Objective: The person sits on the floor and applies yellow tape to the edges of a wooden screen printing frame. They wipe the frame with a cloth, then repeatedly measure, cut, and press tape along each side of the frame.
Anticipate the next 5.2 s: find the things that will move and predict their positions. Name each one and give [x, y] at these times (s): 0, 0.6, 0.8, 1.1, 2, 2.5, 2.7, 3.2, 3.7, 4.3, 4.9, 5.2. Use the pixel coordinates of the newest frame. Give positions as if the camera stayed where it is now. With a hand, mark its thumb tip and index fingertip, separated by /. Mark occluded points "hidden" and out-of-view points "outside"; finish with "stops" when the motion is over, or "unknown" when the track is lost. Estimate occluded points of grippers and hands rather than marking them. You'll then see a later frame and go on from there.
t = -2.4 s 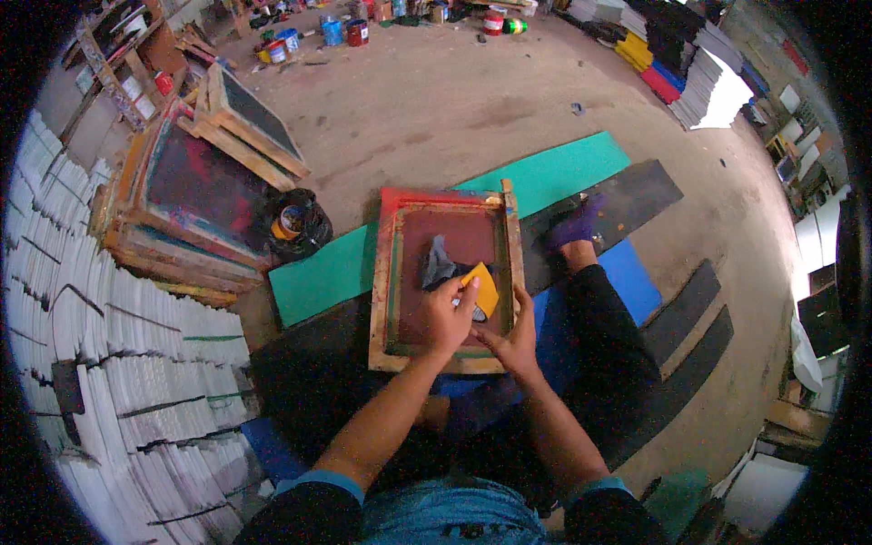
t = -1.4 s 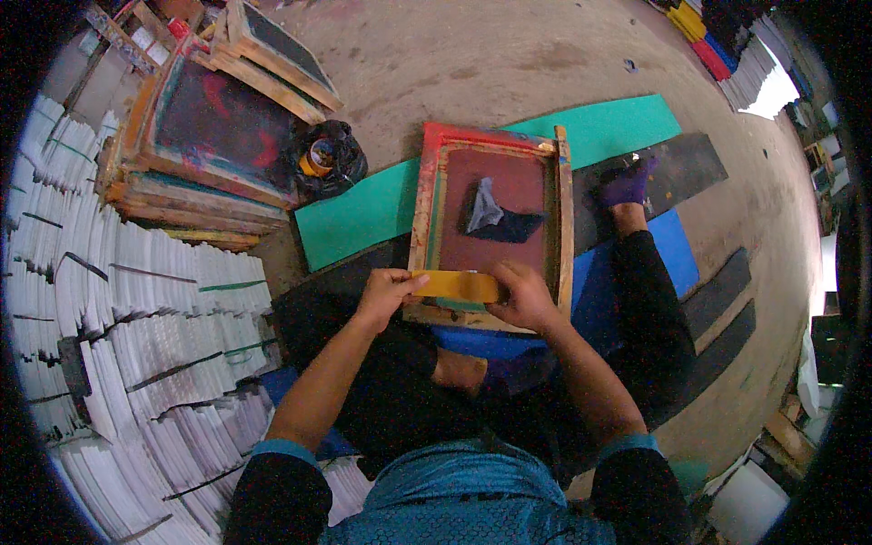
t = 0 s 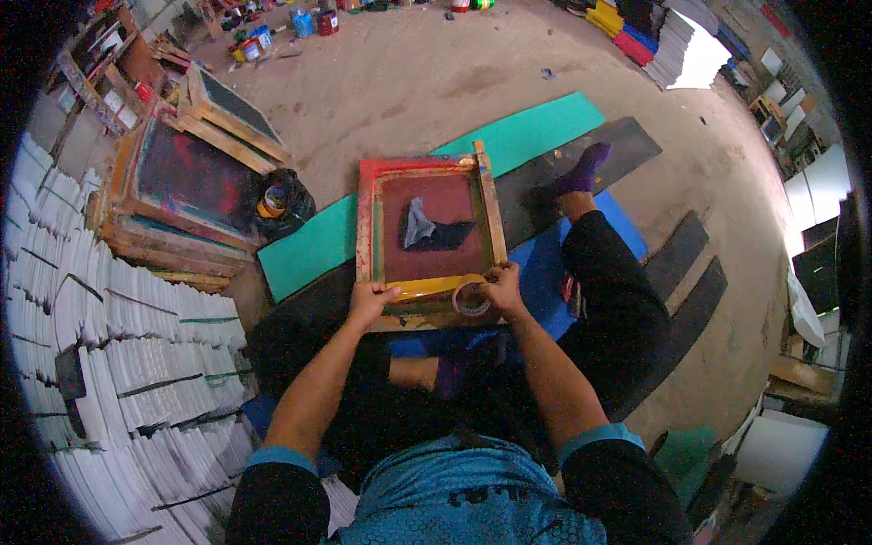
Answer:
roll of yellow tape: [473, 297] [495, 279] [505, 269] [514, 292] [545, 310] [558, 323] [557, 320] [555, 319] [553, 318] [552, 318] [551, 318] [565, 319]
left hand: [400, 289]/[392, 296] [414, 275]/[409, 279] [417, 273]/[414, 277] [424, 286]/[421, 289] [401, 300]/[394, 302] [391, 322]/[384, 323] [391, 323]/[385, 322] stops
right hand: [479, 288]/[487, 279] [495, 292]/[508, 275] [501, 293]/[513, 270] [521, 314]/[522, 289] [531, 333]/[537, 303] [549, 343]/[557, 318] [549, 342]/[556, 318] [551, 342]/[553, 328] [549, 339]/[548, 327] [548, 338]/[545, 326] [544, 335]/[543, 324] [516, 348]/[522, 313]

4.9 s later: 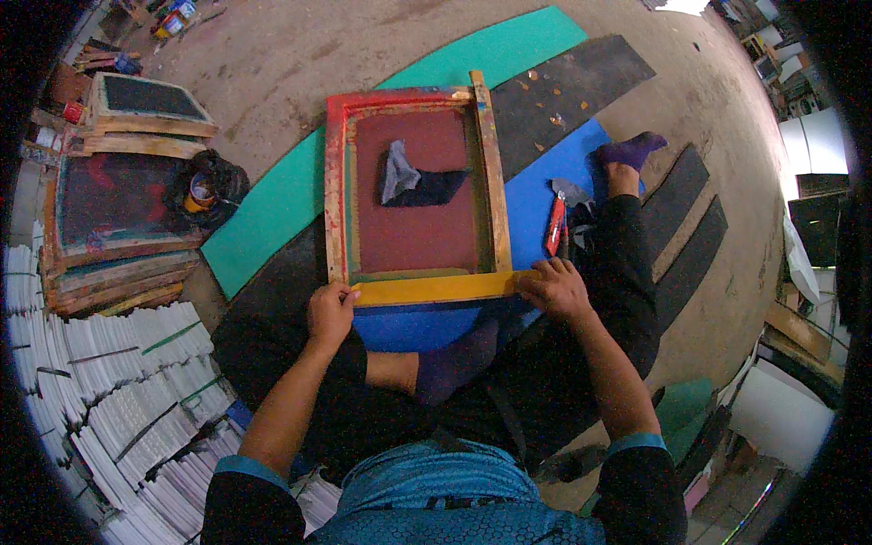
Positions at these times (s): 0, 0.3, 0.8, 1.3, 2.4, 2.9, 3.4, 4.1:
roll of yellow tape: [534, 282] [550, 282] [550, 282] [550, 282] [550, 282] [550, 282] [550, 282] [553, 266]
red utility knife: [555, 225] [555, 225] [556, 213] [562, 234] [503, 288] [502, 292] [506, 300] [574, 259]
right hand: [527, 292]/[525, 278] [495, 309]/[499, 269] [540, 224]/[558, 221] [567, 225]/[570, 228] [509, 313]/[510, 277] [502, 321]/[510, 281] [510, 329]/[513, 295] [560, 276]/[571, 270]

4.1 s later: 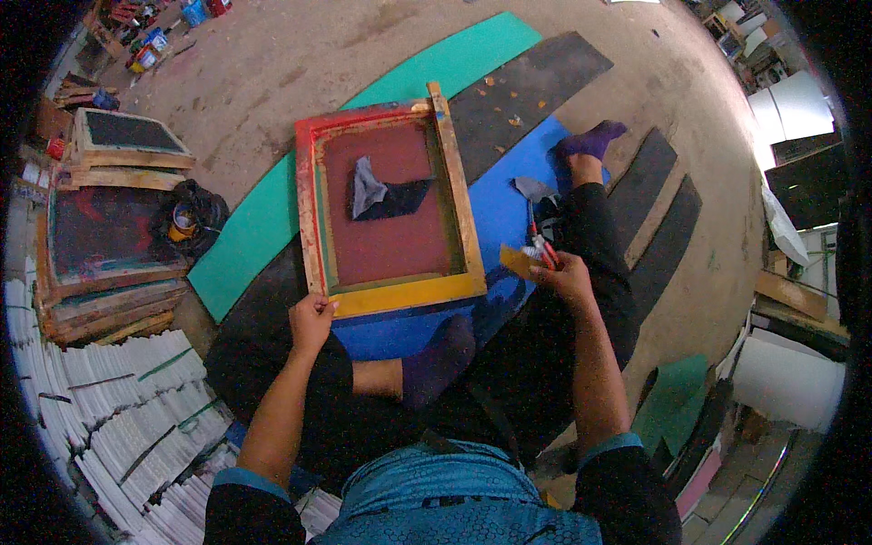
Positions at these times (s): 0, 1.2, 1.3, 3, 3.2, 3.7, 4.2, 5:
roll of yellow tape: [526, 262] [524, 189] stops
strip of yellow tape: [406, 294] [384, 294] [381, 290] [399, 269] [395, 266] [396, 268] [397, 278] [398, 278]
red utility knife: [548, 253] [510, 242] stops
left hand: [335, 304]/[324, 303] [320, 306]/[310, 302] [314, 299]/[304, 295] [324, 279]/[318, 273] [321, 278]/[316, 275] [321, 276]/[317, 278] [328, 289]/[323, 287] [329, 289]/[324, 284]
right hand: [535, 271]/[545, 265] [442, 285]/[443, 269] [450, 278]/[451, 267] [480, 250]/[483, 248] [477, 248]/[479, 247] [476, 253]/[478, 252] [476, 265]/[477, 259] [475, 270]/[473, 264]

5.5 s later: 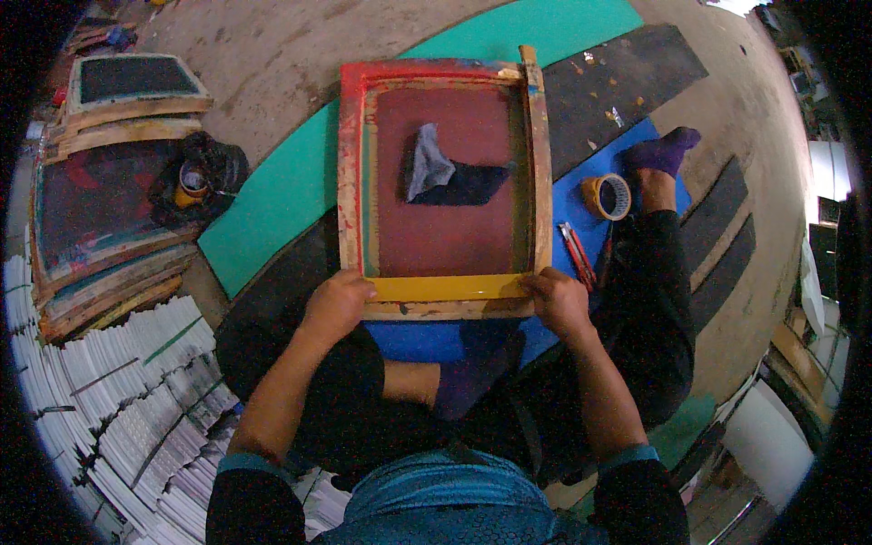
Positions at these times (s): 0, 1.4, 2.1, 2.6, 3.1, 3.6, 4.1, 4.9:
left hand: [368, 295]/[366, 292] [367, 292]/[365, 291] [367, 290]/[364, 289] [367, 292]/[365, 290] [368, 291]/[365, 290] [370, 289]/[366, 288] [368, 290]/[365, 287] [439, 320]/[424, 289]
right hand: [534, 290]/[529, 282] [534, 294]/[527, 290] [529, 292]/[527, 291] [521, 296]/[525, 294] [526, 293]/[528, 294] [527, 290]/[530, 289] [534, 289]/[534, 285] [486, 284]/[483, 278]

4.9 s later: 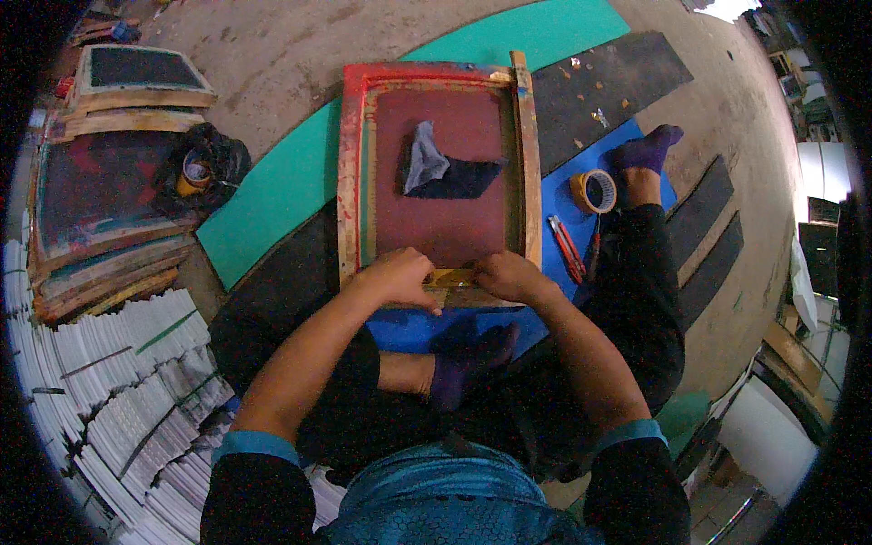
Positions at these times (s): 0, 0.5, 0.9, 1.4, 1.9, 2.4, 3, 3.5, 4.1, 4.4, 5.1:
strip of yellow tape: [448, 277] [436, 281] [420, 280] [405, 256] stops
grey and navy cloth: [441, 169] [441, 169] [441, 169] [441, 169] [441, 169] [441, 169] [434, 169] [403, 262] [413, 265] [465, 264] [507, 258]
left hand: [434, 312]/[420, 282] [391, 312]/[383, 285] [389, 314]/[382, 295] [363, 259]/[349, 233] [363, 261]/[351, 236] [359, 257]/[345, 240] [359, 246]/[347, 227] [361, 249]/[352, 239] stops
right hand: [479, 277]/[477, 273] [486, 277]/[496, 274] [432, 317]/[438, 284] [366, 311]/[372, 277] [403, 299]/[430, 278] [478, 292]/[497, 278] [433, 189]/[435, 169] [386, 294]/[389, 289] [381, 293]/[387, 293] [452, 287]/[457, 288] [511, 282]/[511, 273]

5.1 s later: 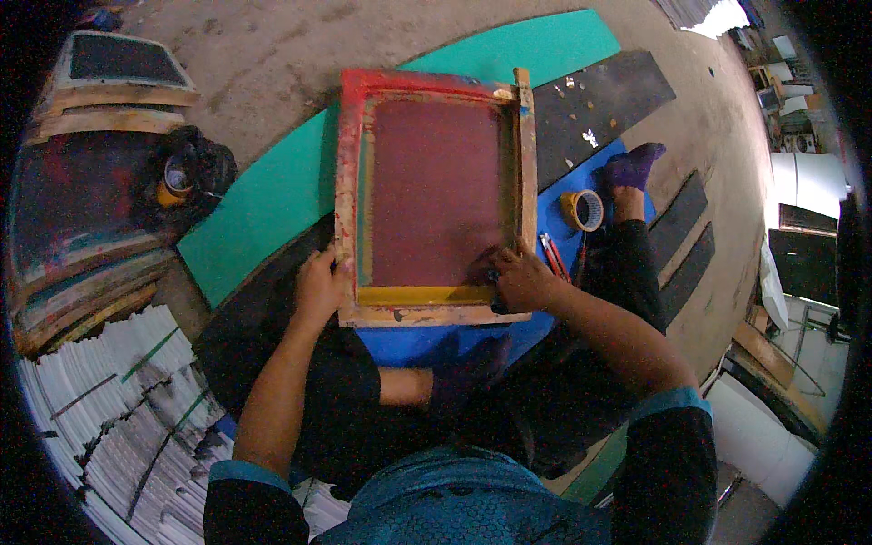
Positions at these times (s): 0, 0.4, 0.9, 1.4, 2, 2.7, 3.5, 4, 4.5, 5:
grey and navy cloth: [499, 274] [488, 277] [404, 282] [427, 280] [494, 264] [483, 279] [476, 284] [461, 287] [393, 284] [475, 288]
right hand: [501, 296]/[500, 286] [485, 301]/[477, 291] [386, 301]/[372, 290] [428, 304]/[415, 292] [485, 290]/[483, 285] [480, 295]/[475, 288] [471, 306]/[462, 294] [451, 300]/[459, 293] [369, 307]/[377, 288] [431, 308]/[439, 293]

